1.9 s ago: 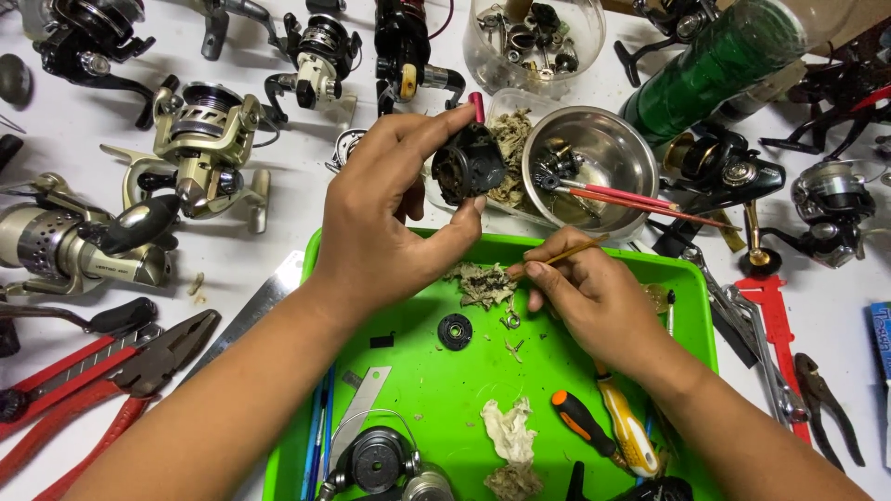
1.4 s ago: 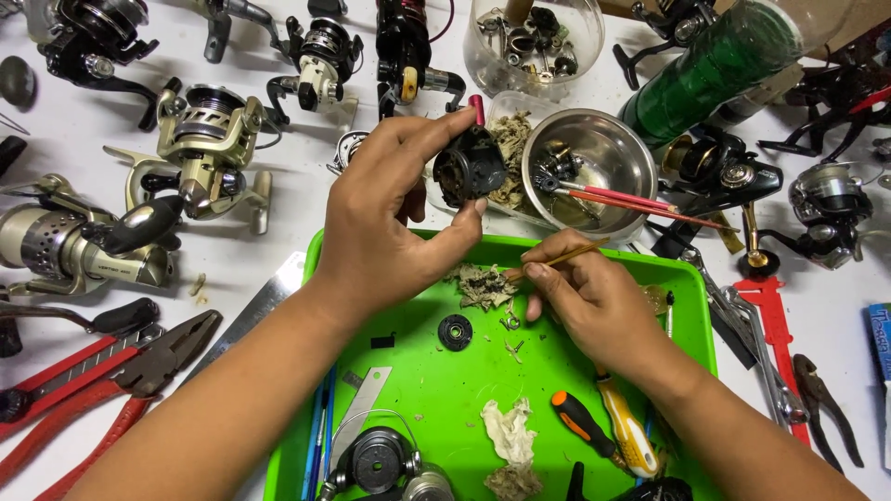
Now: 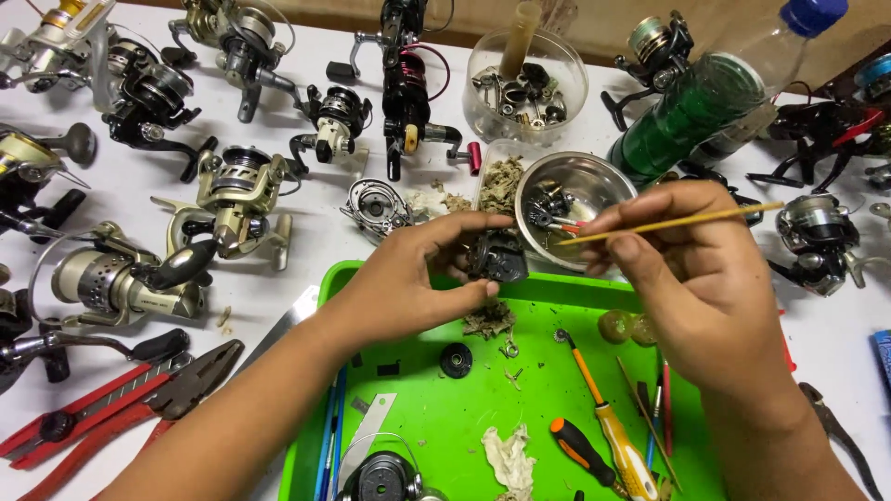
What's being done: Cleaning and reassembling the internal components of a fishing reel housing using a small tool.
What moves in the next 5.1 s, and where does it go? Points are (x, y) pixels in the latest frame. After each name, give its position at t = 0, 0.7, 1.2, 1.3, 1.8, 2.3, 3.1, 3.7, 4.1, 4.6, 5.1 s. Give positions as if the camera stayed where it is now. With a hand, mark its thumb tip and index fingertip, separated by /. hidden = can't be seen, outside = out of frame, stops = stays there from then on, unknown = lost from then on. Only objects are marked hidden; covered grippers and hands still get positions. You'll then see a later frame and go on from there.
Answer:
black reel housing: (497, 256) (496, 265) (496, 266) (497, 266) (495, 272) (494, 271) (494, 271) (494, 270) (478, 261) (486, 279) (499, 290)
thin wooden stick: (671, 223) (606, 267) (582, 283) (594, 285) (563, 297) (572, 294) (573, 305) (570, 301) (625, 274) (621, 271) (606, 277)
left hand: (494, 292)/(510, 225) (491, 297)/(509, 231) (489, 301)/(511, 234) (487, 301)/(511, 234) (489, 304)/(511, 243) (489, 305)/(509, 241) (487, 304)/(505, 242) (487, 302)/(508, 243) (466, 294)/(500, 226) (474, 309)/(502, 248) (480, 321)/(508, 256)
right hand: (619, 241)/(630, 214) (570, 271)/(573, 264) (549, 291)/(549, 279) (556, 290)/(565, 279) (526, 296)/(529, 286) (537, 292)/(542, 286) (534, 301)/(544, 294) (535, 302)/(535, 295) (587, 276)/(597, 273) (582, 277)/(590, 272) (570, 285)/(576, 274)

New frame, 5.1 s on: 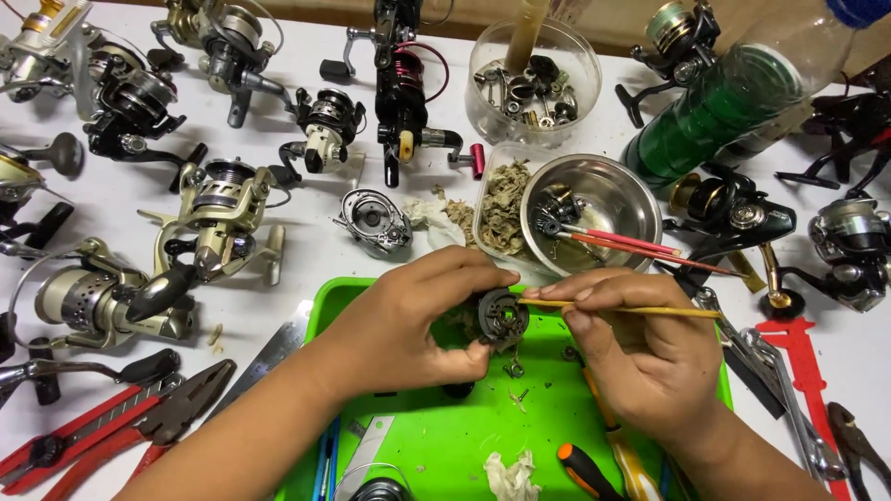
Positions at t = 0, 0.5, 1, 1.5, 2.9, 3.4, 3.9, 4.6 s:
thin wooden stick: (620, 308) (617, 313) (611, 346) (638, 307) (614, 306) (615, 304) (608, 335) (597, 340)
left hand: (480, 347)/(510, 278) (480, 335)/(513, 279) (480, 323)/(514, 276) (479, 330)/(511, 268) (477, 332)/(512, 268) (476, 333)/(514, 268) (478, 329)/(511, 273) (475, 326)/(507, 269)
right hand: (578, 315)/(586, 303) (575, 323)/(588, 316) (565, 350)/(572, 343) (594, 314)/(604, 313) (577, 319)/(583, 316) (582, 320)/(587, 314) (566, 338)/(567, 334) (551, 344)/(557, 337)

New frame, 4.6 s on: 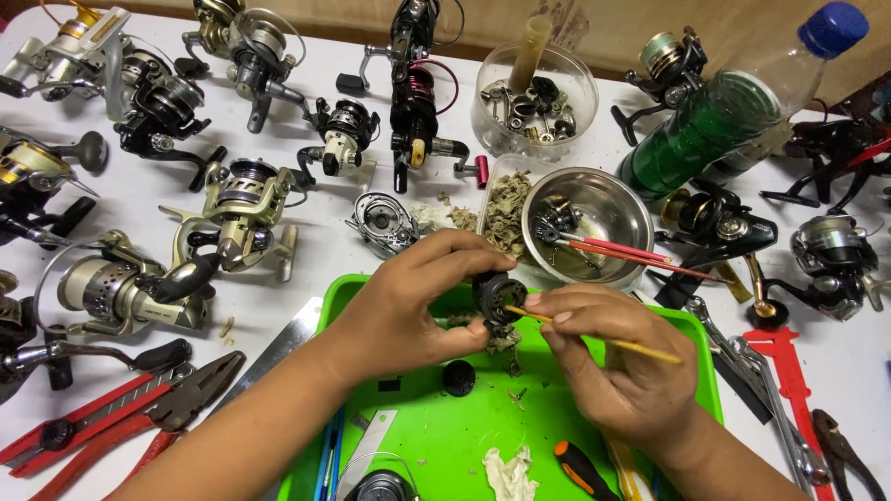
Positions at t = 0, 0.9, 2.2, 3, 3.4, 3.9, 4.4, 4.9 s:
black reel housing: (498, 296) (489, 272) (464, 213) (573, 150) (575, 161) (580, 180) (577, 175) (586, 194)
thin wooden stick: (593, 334) (633, 281) (515, 372) (527, 392) stops
pink-red handled paintbrush: (604, 245) (604, 245) (604, 245) (607, 238) (650, 226) (627, 205) (692, 188) (699, 194)
left hand: (480, 319)/(511, 264) (479, 303)/(499, 238) (468, 251)/(470, 185) (567, 140)/(571, 152) (568, 159)/(572, 133) (573, 199)/(580, 141) (564, 203)/(570, 145) (580, 221)/(575, 179)
right hand: (552, 333)/(557, 326) (592, 297)/(603, 277) (517, 403)/(532, 395) (619, 245)/(610, 242) (643, 234)/(631, 223) (610, 213)/(597, 213) (686, 191)/(678, 180) (679, 205)/(679, 196)

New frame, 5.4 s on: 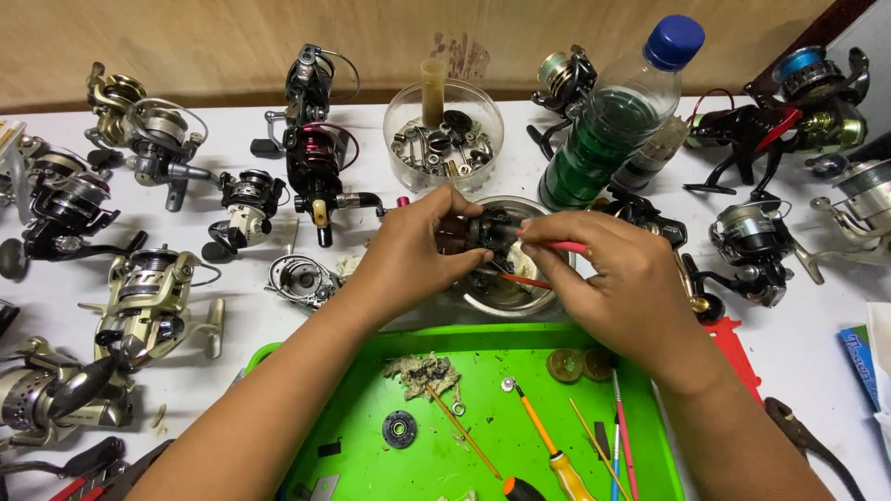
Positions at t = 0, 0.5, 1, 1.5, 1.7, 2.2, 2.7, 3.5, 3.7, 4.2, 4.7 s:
black reel housing: (491, 232) (489, 234) (483, 238) (487, 237) (489, 237) (488, 236) (488, 236) (486, 236) (486, 234) (473, 216) (473, 216)
pink-red handled paintbrush: (557, 244) (551, 245) (546, 247) (547, 253) (550, 244) (544, 250) (550, 246) (544, 247) (544, 244) (534, 250) (518, 263)
left hand: (486, 258)/(474, 220) (482, 259)/(475, 223) (483, 262)/(479, 228) (484, 261)/(476, 224) (485, 260)/(475, 226) (484, 260)/(470, 227) (483, 260)/(474, 226) (482, 261)/(474, 226) (481, 261)/(476, 227) (472, 243)/(461, 206) (469, 240)/(462, 204)
right hand: (531, 249)/(528, 236) (534, 249)/(531, 247) (526, 247)/(526, 242) (523, 256)/(525, 253) (532, 243)/(534, 244) (521, 254)/(526, 251) (537, 243)/(534, 245) (529, 249)/(530, 249) (530, 243)/(530, 243) (521, 261)/(519, 256) (506, 279)/(500, 266)

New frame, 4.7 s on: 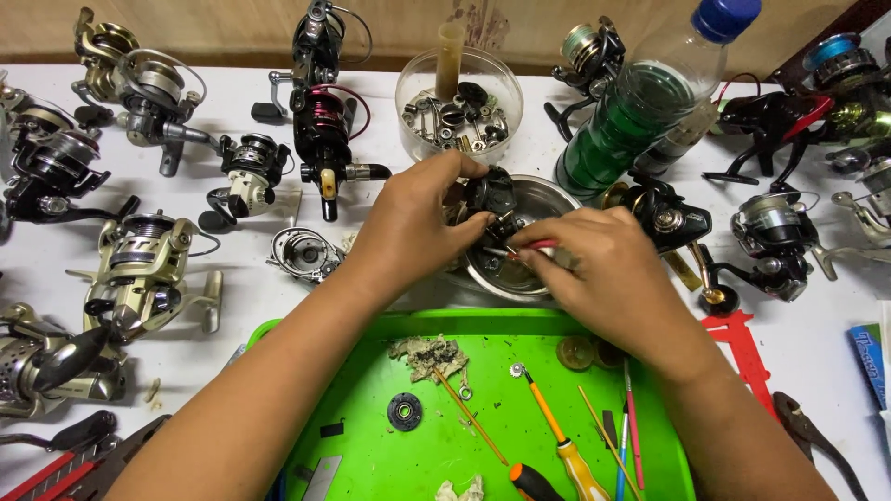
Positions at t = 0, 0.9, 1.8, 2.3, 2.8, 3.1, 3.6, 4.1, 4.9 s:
black reel housing: (490, 193) (499, 204) (506, 207) (509, 208) (509, 211) (509, 213) (515, 218) stops
pink-red handled paintbrush: (536, 245) (573, 224) (573, 224) (570, 216) (569, 221) (566, 215) (568, 223) (585, 202) (579, 198)
left hand: (485, 219)/(480, 180) (492, 228)/(492, 189) (500, 232)/(494, 196) (501, 234)/(496, 196) (504, 236)/(496, 200) (506, 238)/(500, 202) (508, 244)/(505, 205) stops
right hand: (522, 261)/(517, 247) (557, 233)/(544, 221) (555, 222)/(546, 221) (545, 216)/(550, 211) (545, 224)/(542, 215) (542, 221)/(569, 216) (542, 232)/(561, 217) (550, 213)/(578, 204) (556, 210)/(558, 190)

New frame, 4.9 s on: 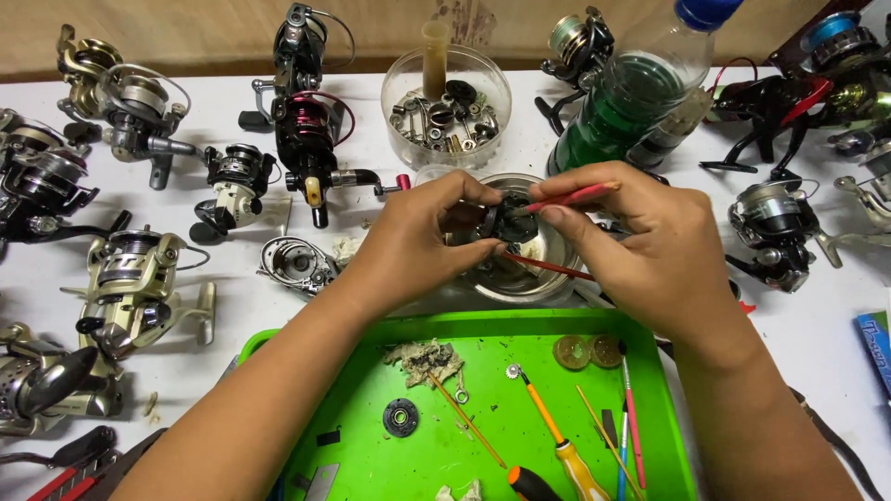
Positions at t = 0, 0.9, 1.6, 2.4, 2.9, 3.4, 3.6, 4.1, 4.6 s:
black reel housing: (510, 220) (503, 217) (493, 208) (495, 208) (501, 208) (500, 205) (498, 204) (497, 214) (504, 236)
pink-red handled paintbrush: (565, 199) (556, 230) (574, 220) (587, 207) (569, 217) (566, 223) (564, 240) (572, 234) (571, 245)
left hand: (497, 249)/(490, 210) (500, 242)/(497, 203) (486, 234)/(478, 196) (483, 234)/(482, 197) (488, 235)/(486, 199) (494, 230)/(483, 195) (491, 231)/(483, 195) (469, 226)/(496, 208) (486, 235)/(514, 217)
right hand: (542, 212)/(543, 191) (531, 237)/(533, 219) (565, 230)/(556, 207) (569, 212)/(567, 203) (552, 221)/(548, 218) (543, 223)/(538, 217) (542, 238)/(535, 236) (560, 240)/(558, 233) (570, 256)/(557, 245)

